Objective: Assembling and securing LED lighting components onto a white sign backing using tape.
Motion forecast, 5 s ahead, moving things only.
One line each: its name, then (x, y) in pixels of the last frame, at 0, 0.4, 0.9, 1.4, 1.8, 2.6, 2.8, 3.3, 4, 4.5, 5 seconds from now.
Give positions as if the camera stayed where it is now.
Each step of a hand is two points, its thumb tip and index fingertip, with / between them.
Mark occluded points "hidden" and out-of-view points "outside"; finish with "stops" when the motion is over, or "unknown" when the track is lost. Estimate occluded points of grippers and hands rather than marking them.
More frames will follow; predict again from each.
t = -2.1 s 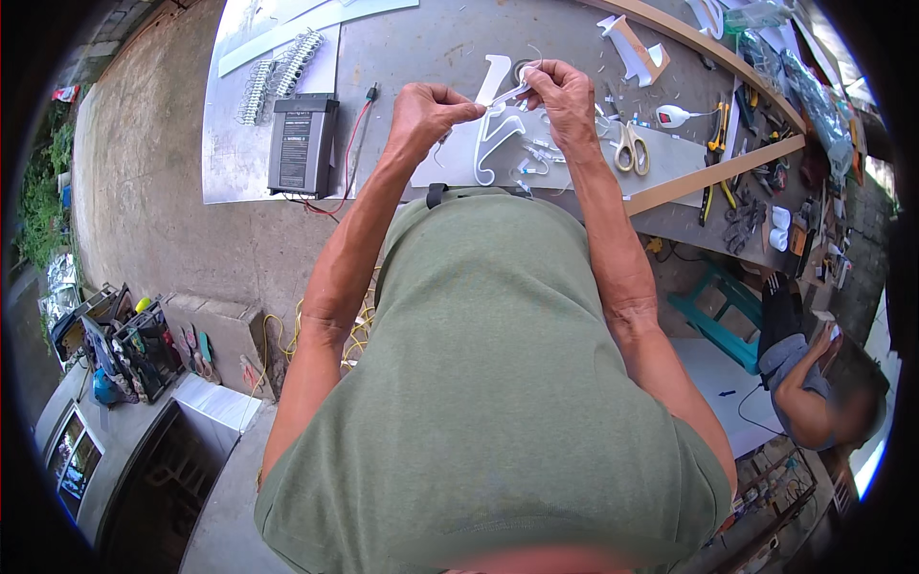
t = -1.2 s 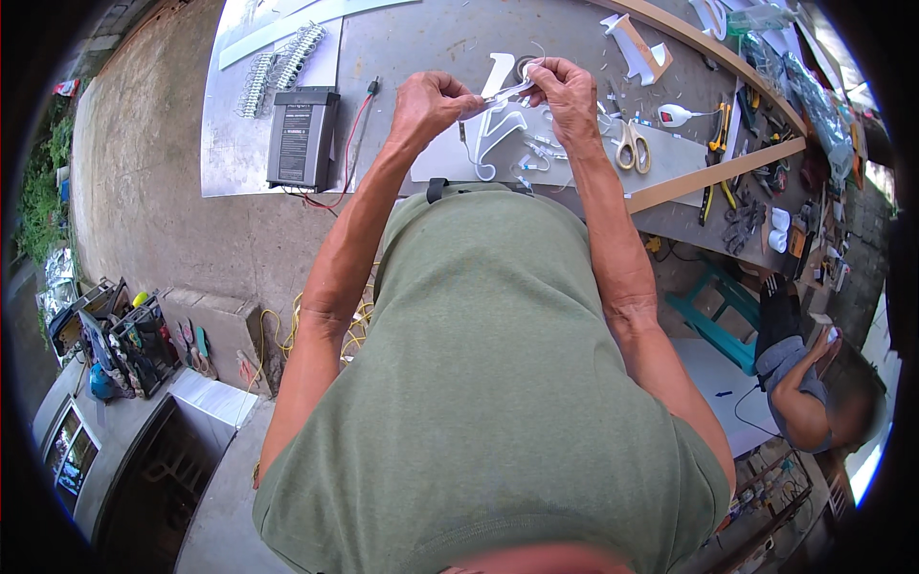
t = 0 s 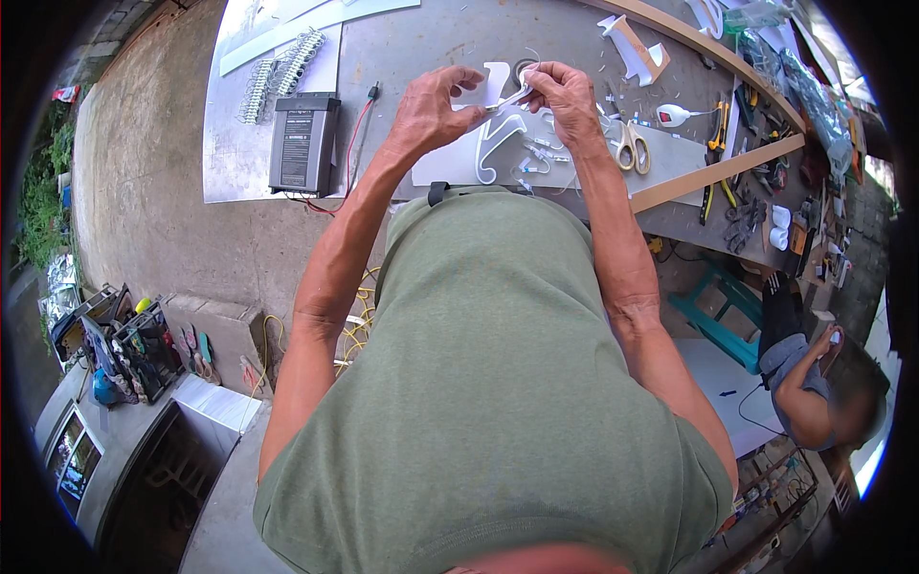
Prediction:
thin LED strip with wire leads: (497, 106) (509, 102) (509, 103) (502, 101) (503, 103) (501, 109) (502, 110) (499, 118) (490, 123) stops
left hand: (489, 109)/(474, 87) (511, 97)/(490, 99) (510, 115)/(494, 103) (493, 113)/(484, 95) (493, 115)/(487, 103) (491, 120)/(491, 109) (491, 122)/(492, 111) (484, 132)/(489, 119) (479, 137)/(474, 129) (473, 131)/(467, 128) (473, 130)/(467, 130)

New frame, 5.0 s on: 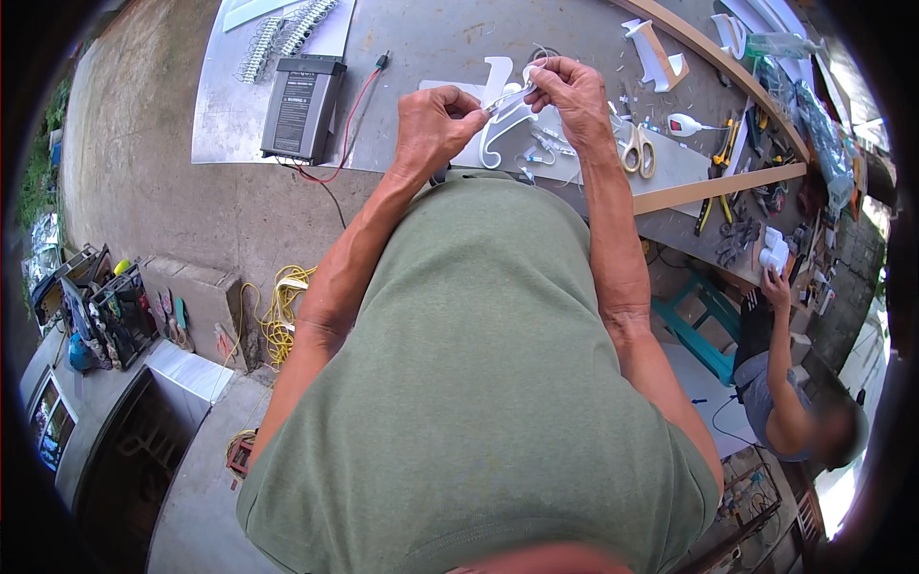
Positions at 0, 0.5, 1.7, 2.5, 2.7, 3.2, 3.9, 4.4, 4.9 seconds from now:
white y-shaped sign backing: (491, 99) (491, 100) (470, 84) (457, 87) stops
thin LED strip with wire leads: (497, 105) (498, 106) (476, 90) (461, 91) stops
left hand: (484, 111)/(476, 110) (484, 112)/(477, 111) (465, 93)/(457, 89) (449, 95)/(438, 93) (447, 97)/(439, 94) (448, 100)/(442, 105) (450, 95)/(446, 80) stops
right hand: (532, 70)/(526, 69) (530, 70)/(526, 72) (501, 52)/(497, 56) (474, 48)/(472, 52) stops

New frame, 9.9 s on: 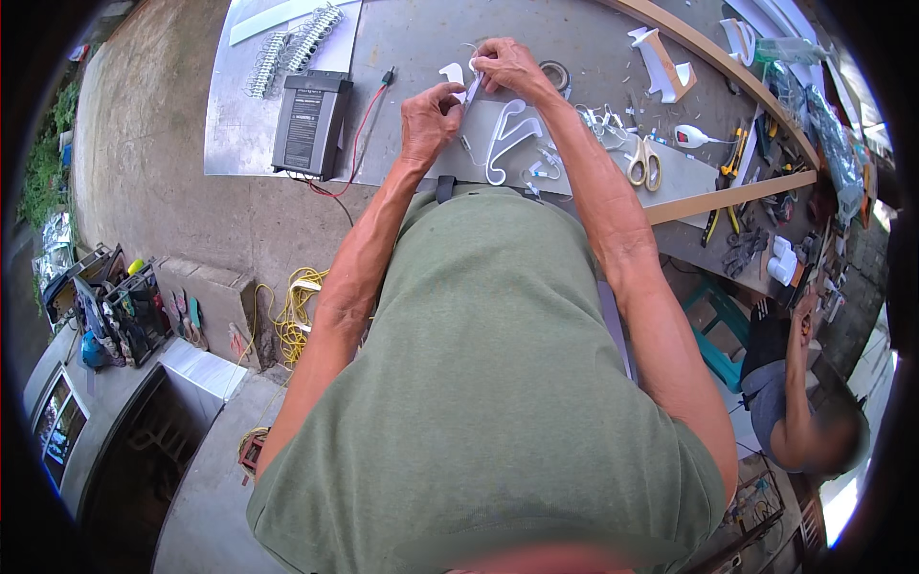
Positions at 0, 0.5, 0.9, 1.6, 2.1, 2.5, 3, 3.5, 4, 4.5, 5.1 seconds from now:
left hand: (457, 108)/(462, 89) (460, 111)/(471, 94) (460, 112)/(474, 97) (461, 109)/(477, 93) (461, 112)/(476, 90) (461, 109)/(467, 92) (458, 112)/(469, 99) (458, 109)/(457, 101) (458, 112)/(459, 106) (460, 122)/(463, 112) (463, 123)/(466, 115)

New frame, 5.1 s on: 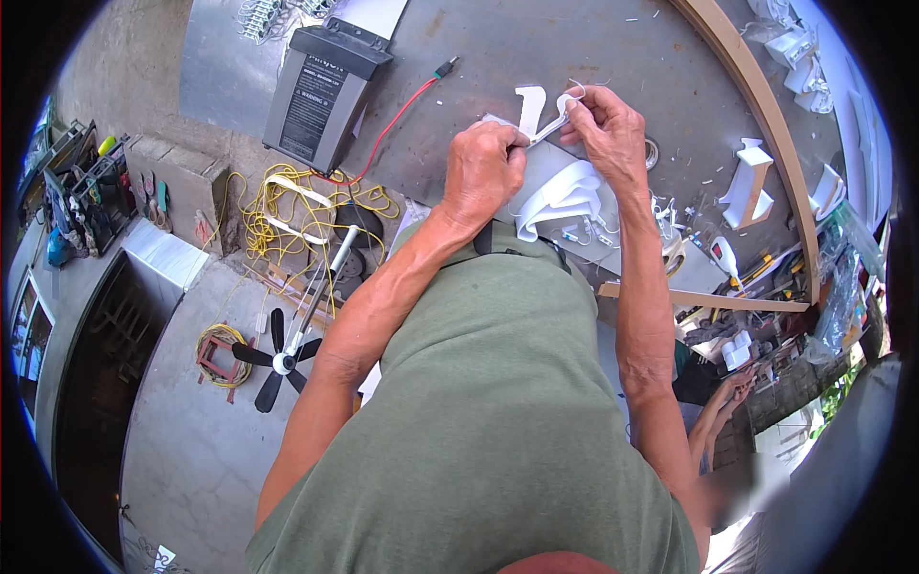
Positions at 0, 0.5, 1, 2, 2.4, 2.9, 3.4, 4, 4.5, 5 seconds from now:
white y-shaped sign backing: (527, 131) (527, 120) (529, 113) (530, 108) (531, 107) (528, 116) (526, 115) (522, 114) (521, 114) (517, 121)
thin LED strip with wire leads: (540, 136) (535, 134) (546, 116) (550, 111) (551, 110) (539, 119) (537, 118) (521, 125) stops
left hand: (516, 149)/(524, 139) (513, 147)/(536, 131) (518, 138)/(542, 126) (519, 132)/(545, 119) (519, 133)/(546, 118) (517, 128)/(533, 108) (513, 134)/(527, 123) (508, 123)/(510, 109) (508, 131)/(517, 122) (492, 144)/(518, 132)
right hand: (568, 100)/(566, 97) (564, 92)/(561, 87) (566, 86)/(566, 79) (567, 81)/(564, 74) stops

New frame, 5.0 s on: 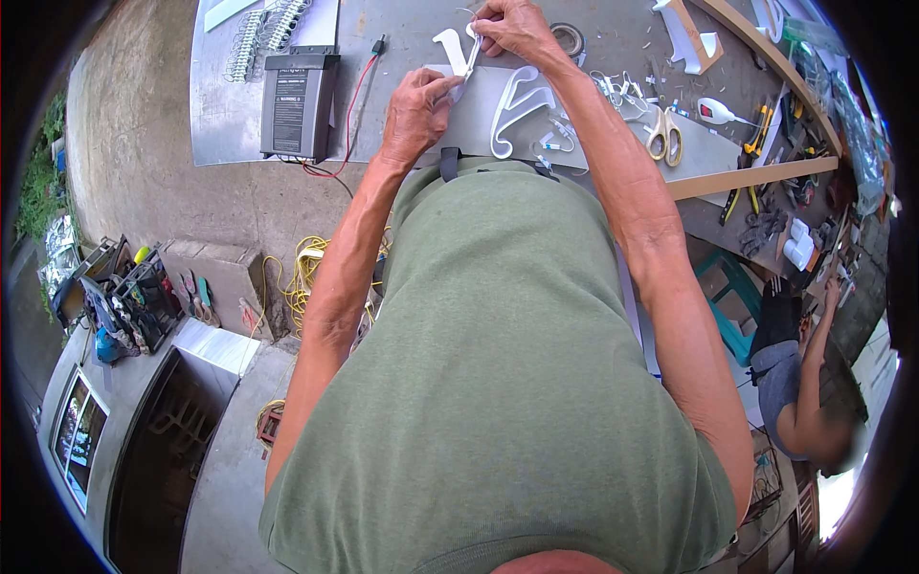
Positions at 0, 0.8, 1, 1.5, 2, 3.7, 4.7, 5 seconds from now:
left hand: (447, 99)/(462, 78) (439, 110)/(468, 86) (438, 110)/(469, 86) (440, 111)/(468, 87) (433, 111)/(459, 94) (424, 124)/(448, 97) (418, 107)/(434, 97) (451, 103)/(446, 83)

